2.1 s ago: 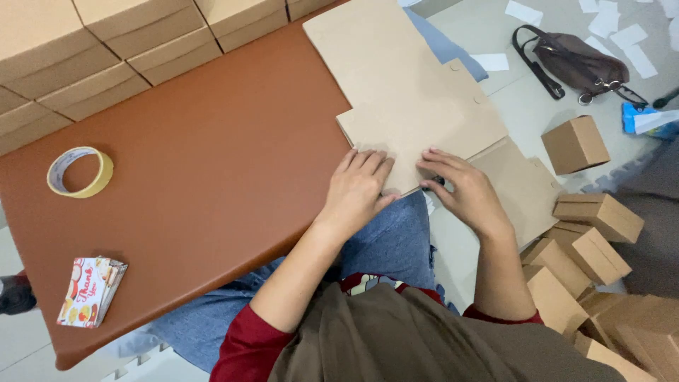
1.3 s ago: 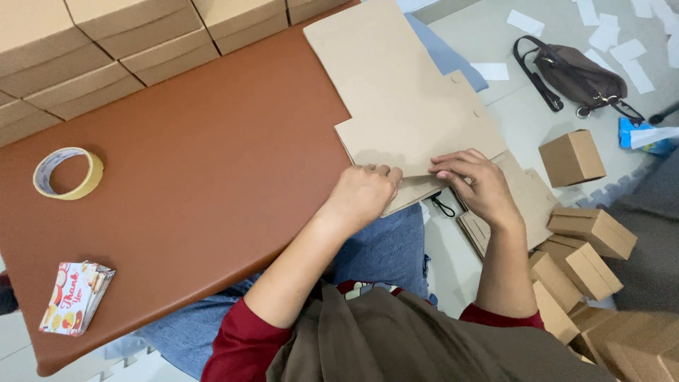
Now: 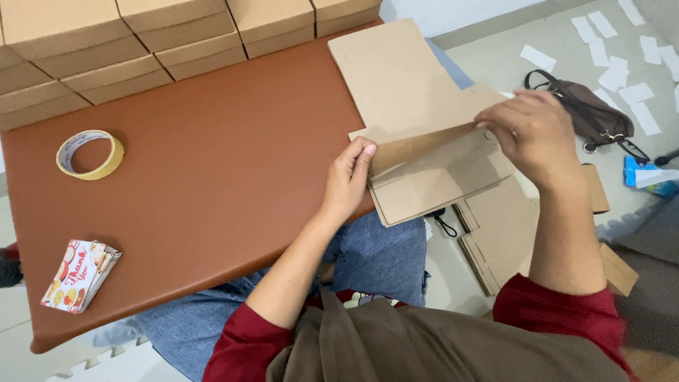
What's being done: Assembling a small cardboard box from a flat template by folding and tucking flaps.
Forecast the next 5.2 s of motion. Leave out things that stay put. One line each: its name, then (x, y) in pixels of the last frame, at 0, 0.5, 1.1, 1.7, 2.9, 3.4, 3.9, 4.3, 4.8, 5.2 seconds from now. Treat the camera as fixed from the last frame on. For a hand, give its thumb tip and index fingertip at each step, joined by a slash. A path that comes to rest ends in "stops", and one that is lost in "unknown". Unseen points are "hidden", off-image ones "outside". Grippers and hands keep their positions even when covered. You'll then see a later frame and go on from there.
brown cardboard box template: (408, 106) (413, 93) (281, 168) (223, 170) (222, 163) (228, 172) (230, 191) (221, 190) (233, 187) (229, 190)
left hand: (371, 147)/(373, 162) (398, 137)/(406, 138) (228, 260)/(243, 253) (177, 232)/(171, 236) (225, 254)/(201, 213) (246, 276)/(207, 220) (175, 240)/(95, 222) (248, 237)/(199, 210) (194, 197)/(150, 182) (260, 243)/(213, 215)
right hand: (481, 117)/(481, 121) (526, 115)/(512, 117) (354, 224)/(344, 224) (289, 190)/(283, 176) (278, 269)/(260, 224) (301, 256)/(282, 192) (304, 222)/(299, 197) (271, 228)/(274, 183) (275, 232)/(260, 210) (276, 232)/(259, 211)

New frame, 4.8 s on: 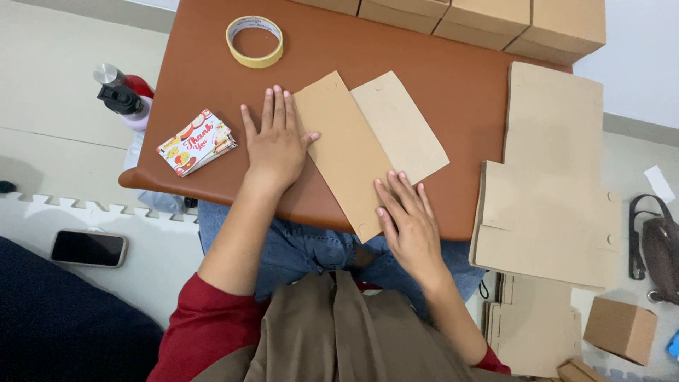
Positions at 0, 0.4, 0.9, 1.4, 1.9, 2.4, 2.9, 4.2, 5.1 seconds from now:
brown cardboard box template: (361, 146) (359, 148) (364, 146) (361, 142) (363, 148) (364, 146) (400, 158) (350, 156) (380, 110)
left hand: (317, 133)/(288, 96) (352, 209)/(328, 160) (350, 172)/(334, 134) (368, 181)/(372, 145) (368, 182)/(371, 145) (388, 202)/(386, 181) (343, 198)/(344, 171) (338, 217)/(342, 159) (367, 197)/(388, 168)
right hand: (377, 210)/(375, 182) (377, 210)/(374, 182) (367, 218)/(378, 185) (388, 188)/(405, 155) (382, 131)/(403, 104) (408, 188)/(419, 164) (491, 173)/(493, 162) (366, 127)/(381, 97) (443, 73)/(449, 72)

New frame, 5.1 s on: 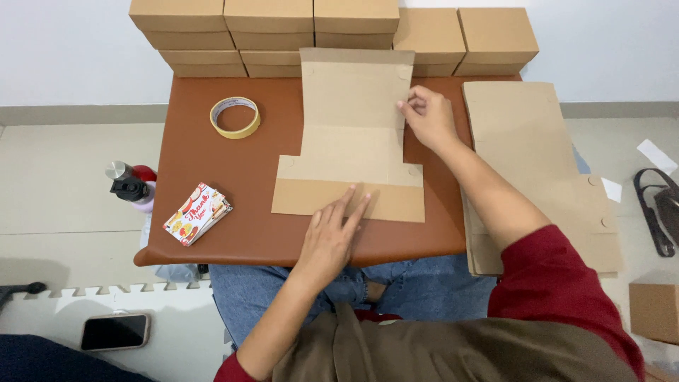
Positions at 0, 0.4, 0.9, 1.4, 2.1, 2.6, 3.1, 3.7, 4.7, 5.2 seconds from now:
brown cardboard box template: (352, 149) (346, 143) (351, 160) (347, 162) (345, 160) (343, 159) (341, 155) (337, 157) (350, 146) (349, 153)
left hand: (356, 227)/(368, 198) (347, 212)/(349, 178) (357, 250)/(363, 242) (372, 272)/(371, 228) (374, 232)/(365, 230) (375, 230)/(374, 198) (374, 229)/(363, 183) (374, 231)/(361, 191) (351, 221)/(331, 186) (333, 187)/(327, 157)
right hand: (402, 105)/(406, 103) (422, 161)/(420, 153) (417, 256)/(435, 222) (367, 273)/(373, 239) (384, 224)/(414, 191) (380, 219)/(412, 173) (381, 226)/(369, 198) (370, 190)/(365, 162) (365, 223)/(366, 191) (366, 226)/(355, 195)

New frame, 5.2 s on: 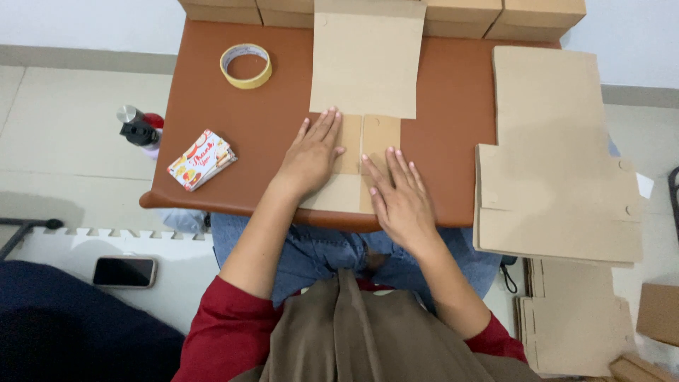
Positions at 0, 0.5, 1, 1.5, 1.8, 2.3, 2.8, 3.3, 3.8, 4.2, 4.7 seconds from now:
brown cardboard box template: (363, 112) (363, 114) (355, 103) (358, 96) (363, 98) (358, 114) (355, 128) stops
left hand: (343, 149)/(339, 117) (303, 157)/(275, 162) (354, 234)/(340, 183) (348, 172)/(347, 130) (360, 191)/(361, 150) (362, 220)/(352, 181) (384, 199)/(373, 142) (372, 180)/(373, 144) (373, 180)/(373, 145) (347, 154)/(306, 112) (329, 125)/(331, 108)
right hand: (372, 190)/(364, 157) (361, 194)/(352, 168) (363, 191)/(353, 163) (343, 198)/(351, 149) (351, 218)/(353, 172) (354, 236)/(354, 197) (388, 147)/(416, 121) (384, 151)/(414, 108) (385, 134)/(379, 106) (355, 136)/(367, 106) (383, 136)/(373, 100)

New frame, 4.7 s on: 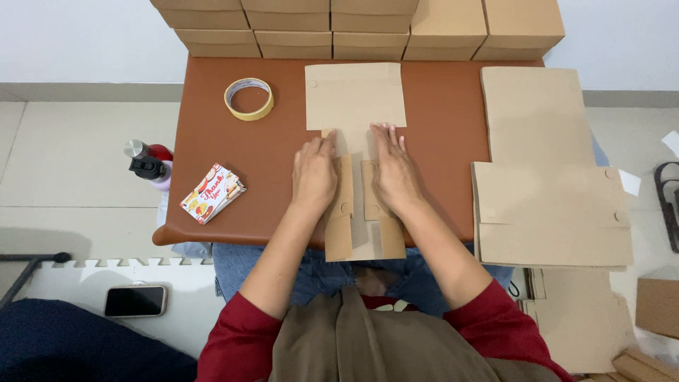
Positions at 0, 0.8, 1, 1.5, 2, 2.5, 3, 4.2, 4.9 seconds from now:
brown cardboard box template: (356, 157) (360, 160) (360, 159) (359, 158) (358, 159) (359, 157) (361, 155) (356, 158) (324, 151)
left hand: (332, 153)/(333, 136) (333, 148)/(318, 114) (331, 149)/(324, 107) (343, 139)/(335, 110) (349, 105)/(337, 85) (330, 95)/(313, 66) (329, 97)/(328, 62) (291, 80)/(291, 68) (291, 177)/(274, 139)
right hand: (384, 161)/(372, 128) (387, 141)/(388, 111) (384, 137)/(397, 100) (382, 140)/(373, 101) (366, 95)/(372, 76) (386, 95)/(388, 68) (383, 100)/(377, 66) (441, 230)/(448, 221) (444, 135)/(445, 120)

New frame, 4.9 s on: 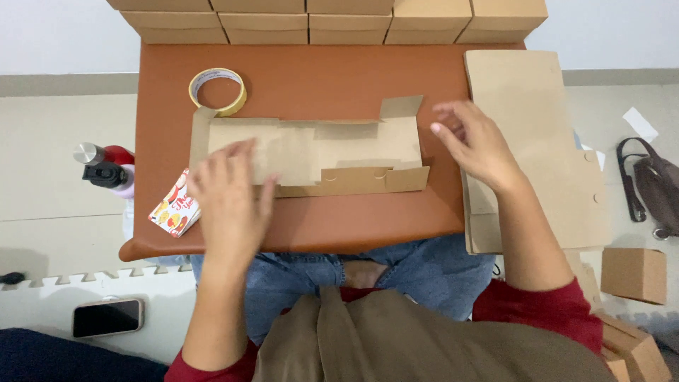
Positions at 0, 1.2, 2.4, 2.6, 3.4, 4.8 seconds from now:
brown cardboard box template: (310, 152) (299, 154) (301, 157) (299, 156) (298, 159) (380, 151)
left hand: (275, 182)/(253, 142) (382, 206)/(375, 220) (382, 211)/(375, 224) (385, 210)/(375, 222) (385, 207)/(374, 210) (336, 229)/(335, 231)
right hand: (436, 127)/(435, 110) (393, 194)/(395, 194) (392, 200)/(389, 205) (390, 194)/(388, 205) (388, 200)/(381, 199) (394, 197)/(391, 195)

